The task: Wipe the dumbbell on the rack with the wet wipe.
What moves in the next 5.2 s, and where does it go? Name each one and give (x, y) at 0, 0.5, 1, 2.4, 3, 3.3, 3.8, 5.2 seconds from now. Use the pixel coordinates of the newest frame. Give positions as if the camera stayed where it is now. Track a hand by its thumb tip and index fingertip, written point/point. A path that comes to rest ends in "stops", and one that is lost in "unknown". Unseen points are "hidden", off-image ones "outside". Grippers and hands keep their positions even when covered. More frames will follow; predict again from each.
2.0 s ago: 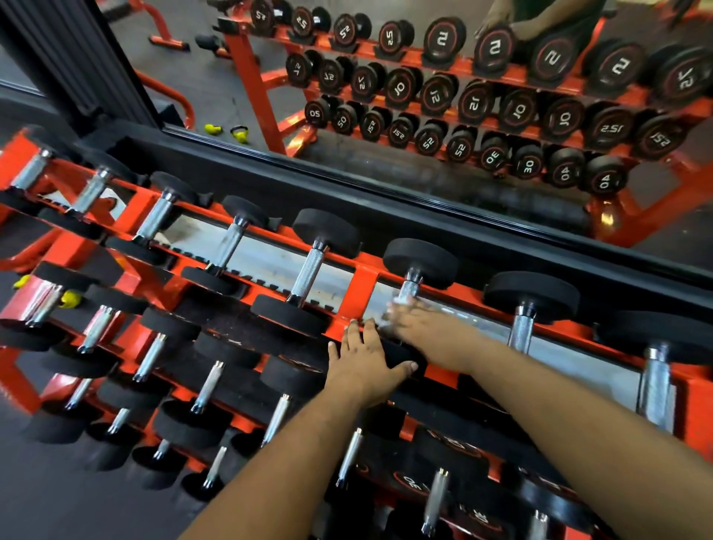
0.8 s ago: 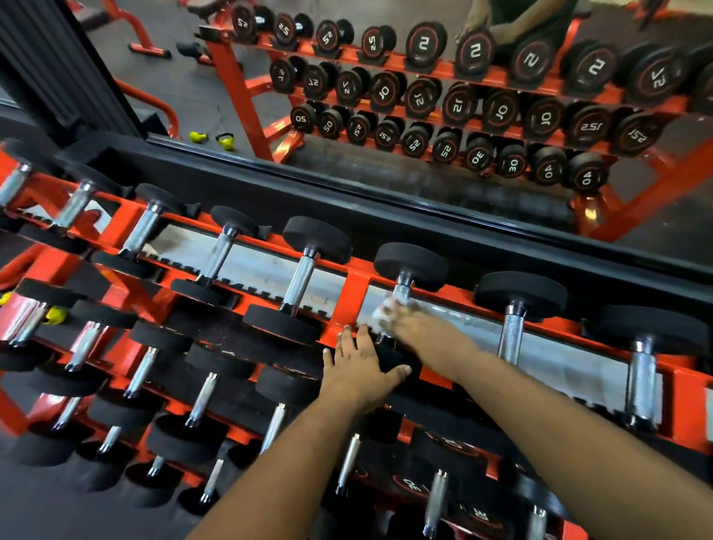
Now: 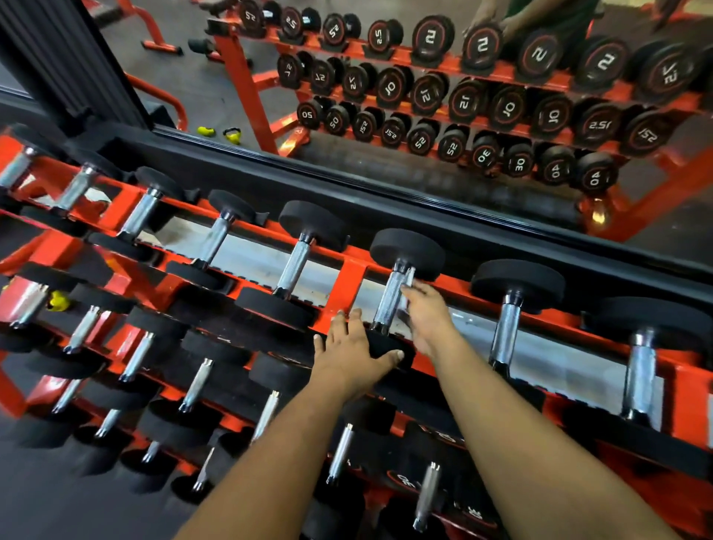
white wet wipe: (407, 287) (398, 312) (395, 320) (503, 325) (511, 321) (532, 320) (524, 315) (512, 301)
left hand: (400, 348)/(352, 304) (401, 349)/(354, 304) (402, 349)/(353, 304) (539, 394)/(474, 341) stops
right hand: (400, 292)/(393, 283) (392, 315)/(385, 323) (415, 334)/(390, 329) (534, 357)/(502, 317) (513, 331)/(509, 312) (531, 319)/(525, 308) (504, 322)/(498, 318) (500, 283)/(496, 296)

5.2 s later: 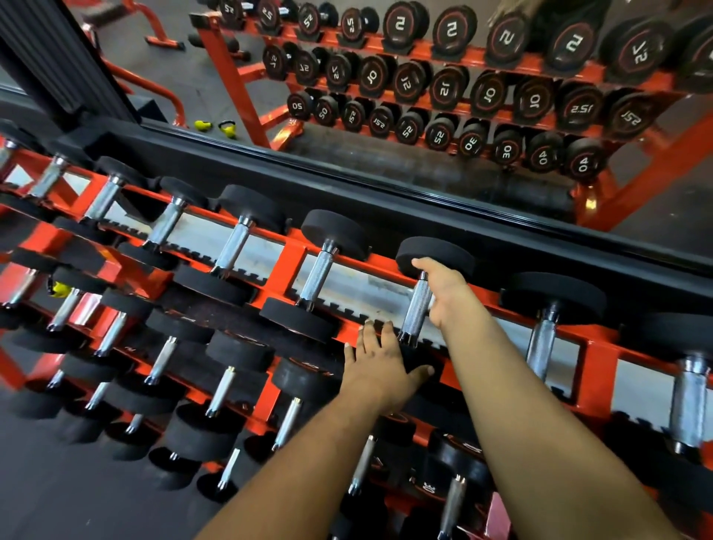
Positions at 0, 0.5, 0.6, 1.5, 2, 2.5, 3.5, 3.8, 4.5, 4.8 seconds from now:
white wet wipe: (424, 278) (427, 291) (430, 298) (408, 308) (423, 335) (417, 289) (406, 317) (419, 289) (422, 324) (423, 336)
right hand: (407, 260)/(415, 274) (406, 268)/(408, 282) (407, 264)/(413, 276) (402, 282)/(400, 297) (415, 318)/(411, 318) (435, 310)/(412, 276) (429, 334)/(398, 313) (414, 323)/(400, 304) (426, 329)/(427, 302) (406, 317)/(406, 318)

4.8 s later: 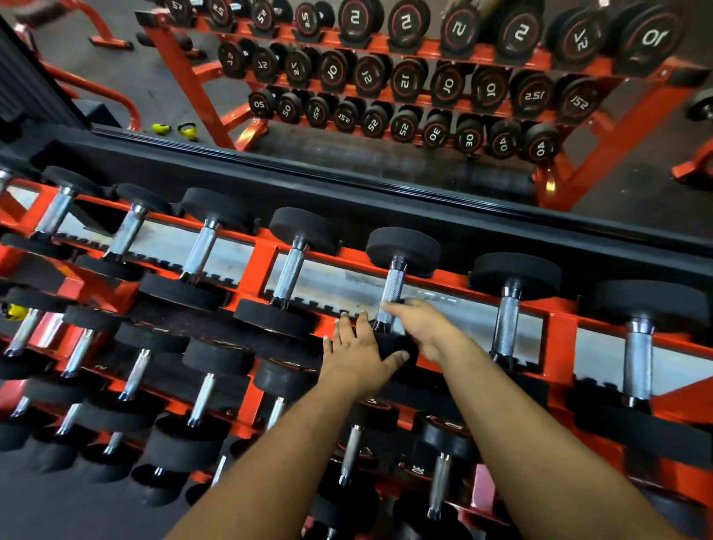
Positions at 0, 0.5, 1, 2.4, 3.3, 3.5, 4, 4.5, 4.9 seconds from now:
white wet wipe: (398, 323) (398, 326) (387, 286) outside outside outside outside (576, 505) (564, 427)
left hand: (404, 348)/(359, 308) (404, 348)/(359, 307) (405, 347)/(360, 306) outside outside outside outside (563, 518)/(533, 496) (547, 434)/(527, 415)
right hand: (380, 305)/(381, 307) (385, 318)/(380, 320) (397, 309)/(371, 294) outside outside outside outside (594, 512)/(600, 493) (580, 428)/(558, 408)

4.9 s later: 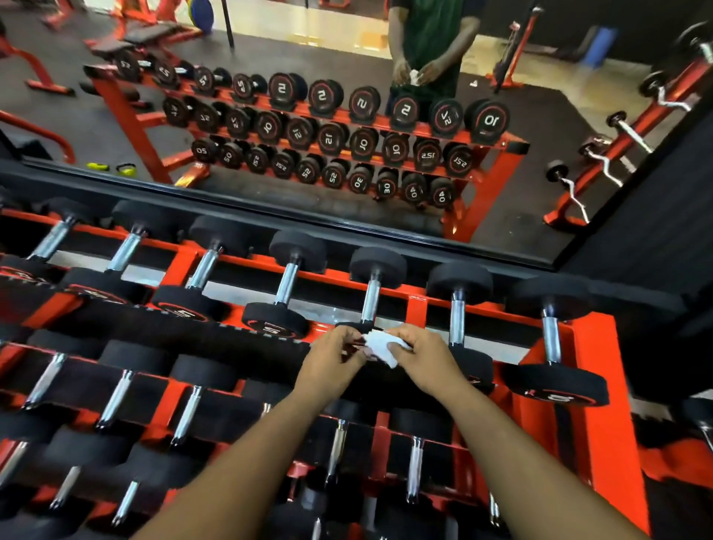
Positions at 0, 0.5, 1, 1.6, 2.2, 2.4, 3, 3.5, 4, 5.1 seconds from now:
white wet wipe: (383, 346) (358, 298) (365, 306) (369, 285) (379, 296) (382, 286) (377, 305) (367, 288) (379, 293) (376, 315)
left hand: (370, 350)/(361, 342) (391, 337)/(346, 308) stops
right hand: (394, 346)/(381, 336) (375, 307)/(358, 296) (387, 324)/(357, 308) (395, 306)/(367, 284) (381, 308)/(376, 289) (375, 299)/(373, 284) (372, 316)/(363, 311) (372, 284)/(367, 287) (369, 278)/(369, 285) (368, 309)/(365, 313)

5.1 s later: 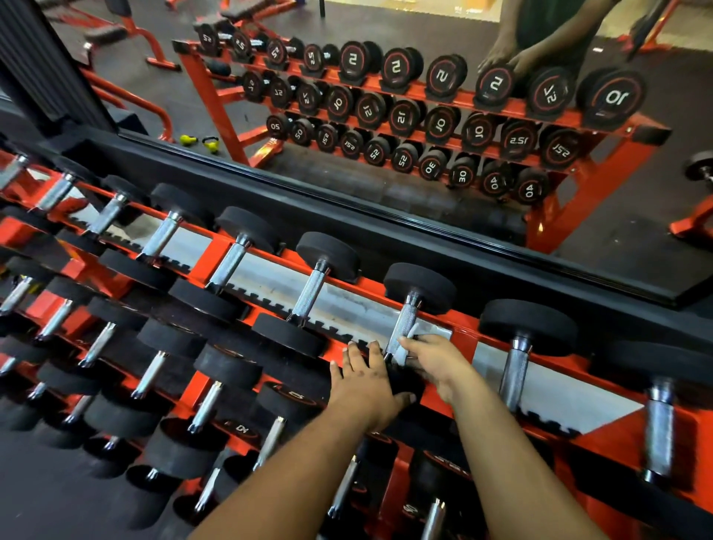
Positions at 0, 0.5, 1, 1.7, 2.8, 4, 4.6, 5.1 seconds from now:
white wet wipe: (404, 350) (393, 324) (391, 336) (396, 324) (398, 319) (407, 317) (409, 344) (397, 309)
right hand: (396, 341)/(392, 344) (412, 331)/(393, 303) (406, 364)/(374, 350) (411, 349)/(382, 321) (428, 343)/(395, 314) (406, 309)/(400, 308) (402, 338)/(396, 343) (422, 326)/(395, 295)

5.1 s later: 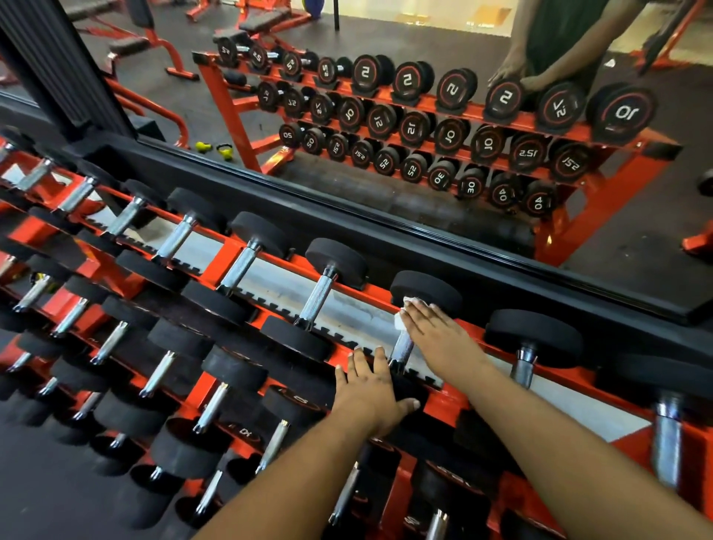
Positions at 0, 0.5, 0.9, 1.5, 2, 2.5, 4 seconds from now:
white wet wipe: (403, 317) (403, 362) (443, 390) outside outside outside outside
left hand: (416, 397)/(375, 343) (417, 401)/(377, 346) (425, 405)/(378, 353) outside outside outside outside
right hand: (428, 335)/(402, 303) (410, 381)/(387, 361) (460, 403)/(443, 381) outside outside outside outside

